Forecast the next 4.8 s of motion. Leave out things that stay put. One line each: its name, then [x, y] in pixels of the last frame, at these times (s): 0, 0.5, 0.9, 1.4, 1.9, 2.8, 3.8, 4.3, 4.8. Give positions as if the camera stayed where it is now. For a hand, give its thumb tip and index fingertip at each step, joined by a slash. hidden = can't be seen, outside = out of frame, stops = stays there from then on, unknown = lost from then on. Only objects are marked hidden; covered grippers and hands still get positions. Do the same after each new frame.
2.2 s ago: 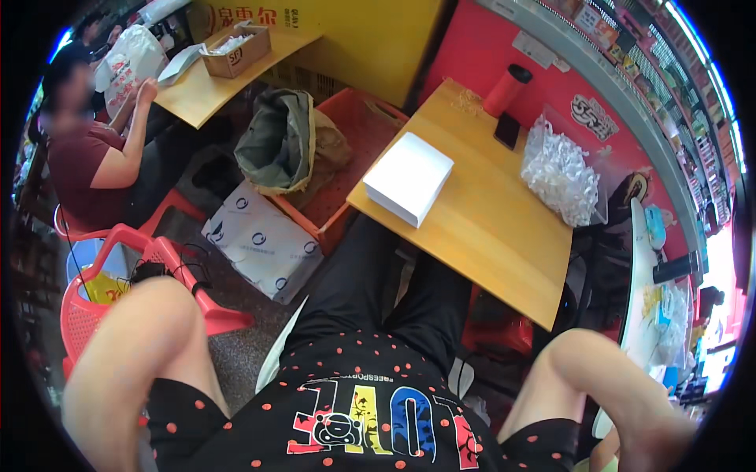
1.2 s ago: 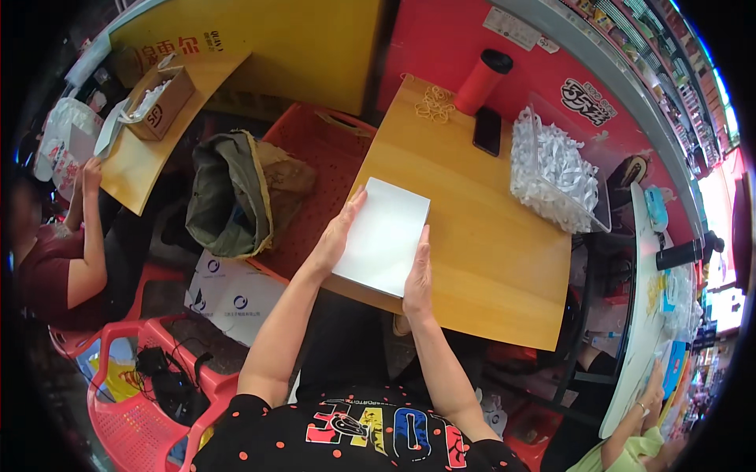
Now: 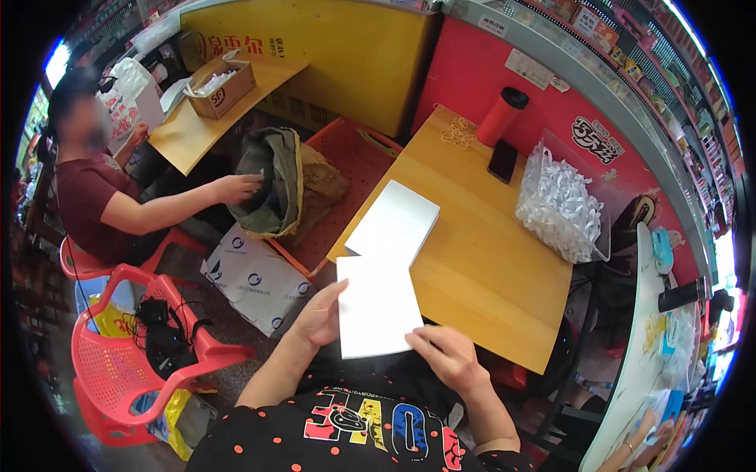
white card sleeve with umbrella print: [378, 306] [400, 324] [413, 316] [412, 308] [407, 307] [398, 302] [397, 304] [395, 303] [393, 297]
left hand: [345, 280]/[372, 282] [383, 335]/[404, 332] [377, 316]/[395, 301] [387, 320]/[398, 319] [387, 317]/[393, 315] [374, 300]/[384, 305] stops
right hand: [423, 345]/[416, 335] [446, 331]/[444, 329] [447, 311]/[446, 310] [445, 308]/[447, 305] [437, 307]/[447, 298] [423, 309]/[429, 308] [425, 309]/[421, 307] [422, 311]/[420, 307] [434, 315]/[438, 304]

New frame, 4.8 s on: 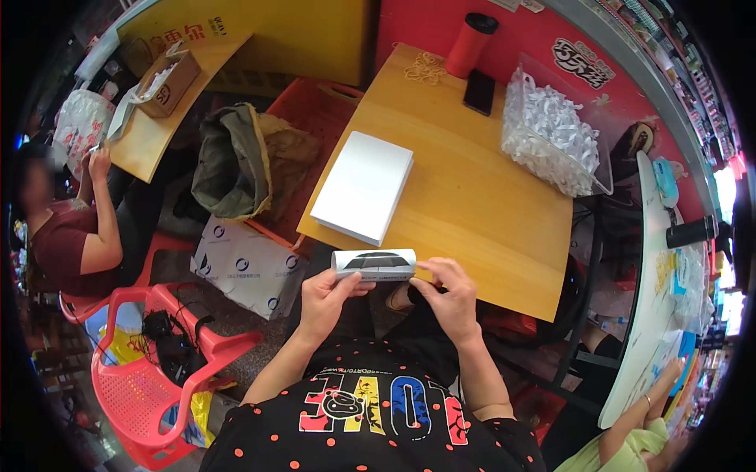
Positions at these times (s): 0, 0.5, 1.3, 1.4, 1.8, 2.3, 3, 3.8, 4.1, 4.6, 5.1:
white card sleeve with umbrella print: [373, 264] [383, 277] [384, 273] [381, 275] [376, 277] [379, 284] [379, 279] [391, 276] [392, 277] [403, 277] [383, 259]
white adhesive backing strip: hidden hidden hidden hidden hidden hidden hidden hidden [411, 287] [439, 300] hidden
left hand: [355, 276]/[363, 270] [366, 294]/[370, 281] [368, 296]/[372, 284] [367, 297]/[370, 285] [366, 303]/[365, 289] [364, 308]/[365, 294] [366, 305]/[367, 291] [374, 300]/[376, 286] [376, 301]/[379, 287] [380, 300]/[388, 286] [356, 261]/[370, 259]
right hand: [420, 279]/[423, 267] [414, 295]/[419, 289] [418, 290]/[422, 280] [416, 289]/[419, 280] [424, 284]/[428, 277] [416, 287]/[415, 287] [436, 296]/[437, 296] [448, 280]/[448, 280] [430, 281]/[430, 286] [490, 283]/[492, 282] [564, 150]/[566, 152]

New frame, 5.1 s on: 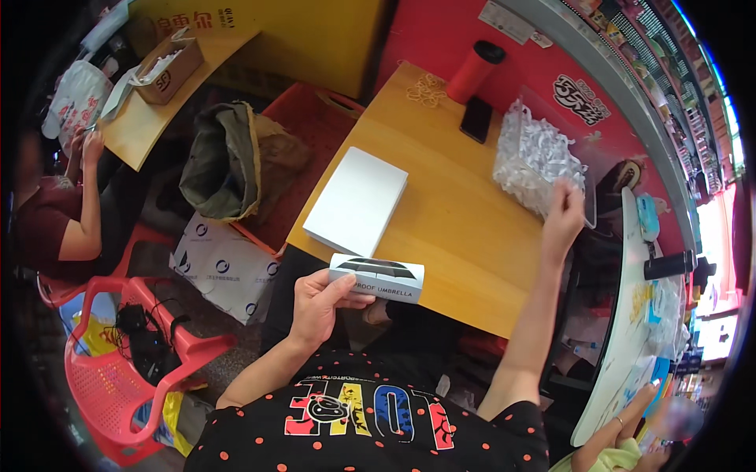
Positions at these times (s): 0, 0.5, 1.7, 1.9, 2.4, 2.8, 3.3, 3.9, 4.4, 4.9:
white card sleeve with umbrella print: [377, 278] [378, 278] [370, 287] [353, 294] [194, 175] [227, 183] stops
white card sleeve with umbrella print: [357, 199] [357, 199] [357, 199] [357, 199] [357, 199] [357, 199] [353, 206] [349, 295] [364, 307] [374, 292]
left hand: [348, 277]/[361, 276] [352, 277]/[364, 277] [341, 286]/[356, 291] [320, 295]/[336, 301] [207, 189]/[208, 184] [238, 240]/[239, 229] [275, 284]/[283, 278] [322, 288]/[327, 249] [340, 329]/[343, 333] [325, 308]/[333, 293]
right hand: [556, 188]/[558, 189] [413, 291]/[423, 289] [406, 284]/[392, 288] [396, 292]/[378, 301] [410, 278]/[396, 272] [375, 261]/[380, 231] [375, 261]/[370, 249] [396, 343]/[397, 336] [403, 297]/[399, 296] [414, 289]/[414, 284]

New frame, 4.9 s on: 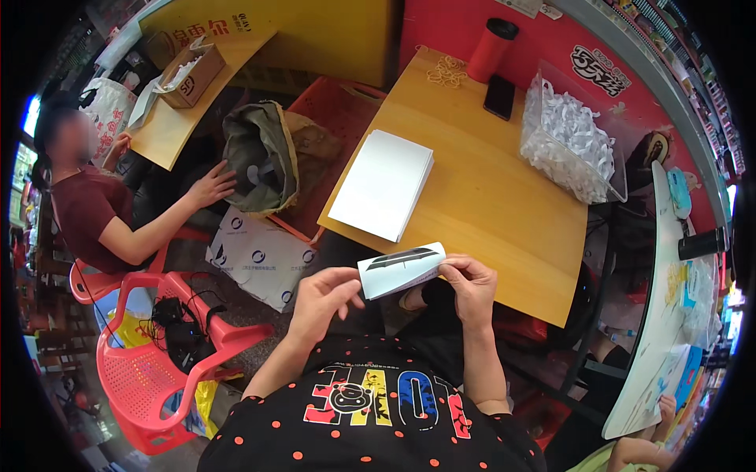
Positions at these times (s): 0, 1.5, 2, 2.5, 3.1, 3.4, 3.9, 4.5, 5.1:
white card sleeve with umbrella print: [402, 270] [390, 271] [389, 272] [388, 270] [385, 269] [386, 269] [385, 267] [377, 262] [391, 259]
left hand: [352, 287]/[361, 273] [365, 275]/[375, 275] [363, 271]/[374, 273] [362, 271]/[378, 269] [357, 270]/[374, 270] [365, 275]/[375, 272] [367, 272]/[376, 269] [365, 277]/[371, 267] [386, 280]/[386, 265]
right hand: [442, 267]/[442, 262] [425, 272]/[427, 269] [424, 273]/[426, 274] [424, 270]/[422, 271] [411, 276]/[407, 268] [410, 274]/[407, 273] [409, 274]/[406, 270] [419, 281]/[421, 276] [429, 281]/[432, 274]

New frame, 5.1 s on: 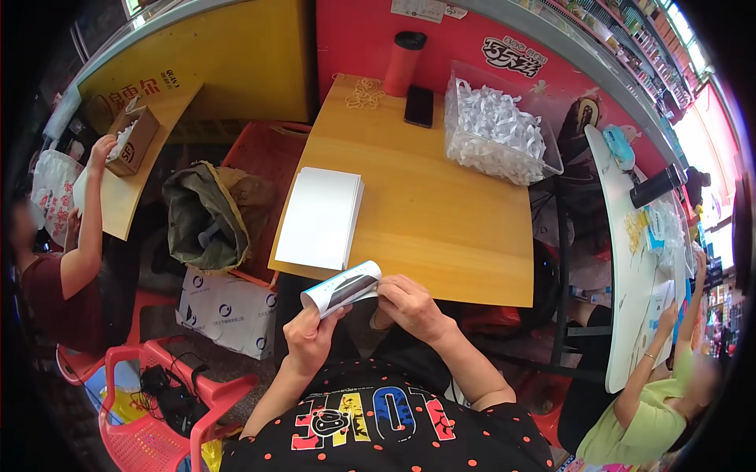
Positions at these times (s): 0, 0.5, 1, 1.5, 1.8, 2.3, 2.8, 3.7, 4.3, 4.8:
white card sleeve with umbrella print: [341, 288] [342, 288] [341, 283] [342, 286] [344, 287] [345, 291] [346, 295] [351, 295] [347, 282] [321, 263]
white adhesive backing strip: hidden hidden hidden hidden hidden hidden [370, 307] [369, 307] [523, 97] hidden
left hand: [341, 309]/[337, 296] [338, 310]/[338, 296] [339, 309]/[337, 299] [343, 313]/[340, 301] [344, 316]/[340, 305] [344, 321]/[341, 311] [343, 327]/[341, 315] [350, 321]/[347, 309] [331, 298]/[337, 289] [311, 274]/[321, 271]
right hand: [382, 300]/[383, 293] [384, 302]/[385, 294] [384, 293]/[387, 288] [386, 293]/[386, 290] [384, 293]/[386, 289] [393, 285]/[390, 283] [382, 295]/[384, 300] [382, 317]/[382, 305] [538, 120]/[540, 115] [378, 270]/[383, 262]

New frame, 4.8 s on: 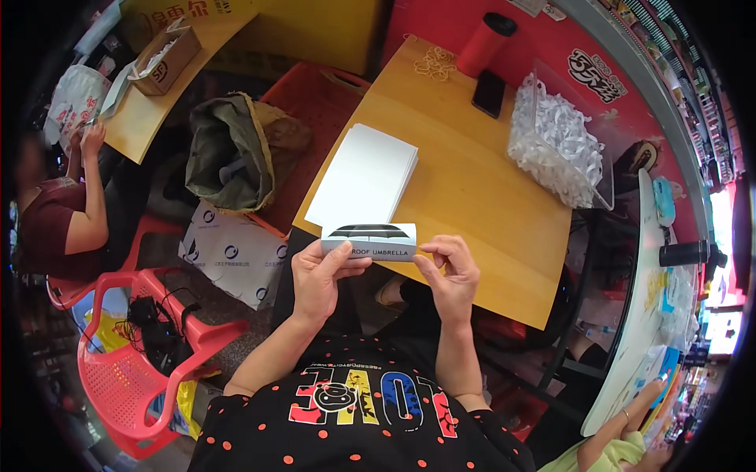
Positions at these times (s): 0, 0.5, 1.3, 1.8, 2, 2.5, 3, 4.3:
white card sleeve with umbrella print: [369, 242] [372, 248] [391, 269] [341, 294] [265, 267] [221, 168] [232, 173] [232, 173]
white card sleeve with umbrella print: [363, 176] [363, 176] [363, 176] [363, 176] [363, 176] [363, 176] [362, 185] [371, 272]
left hand: [344, 244]/[355, 242] [353, 254]/[361, 250] [364, 263]/[374, 266] [311, 289]/[314, 294] [246, 273]/[250, 279] [238, 183]/[217, 170] [283, 270]/[289, 266] [324, 293]/[333, 278]
right hand: [417, 257]/[425, 251] [417, 252]/[421, 243] [415, 265]/[406, 261] [379, 295]/[382, 307] [380, 280]/[369, 279] [383, 265]/[388, 246] [386, 243]/[379, 230] [411, 278]/[411, 274]

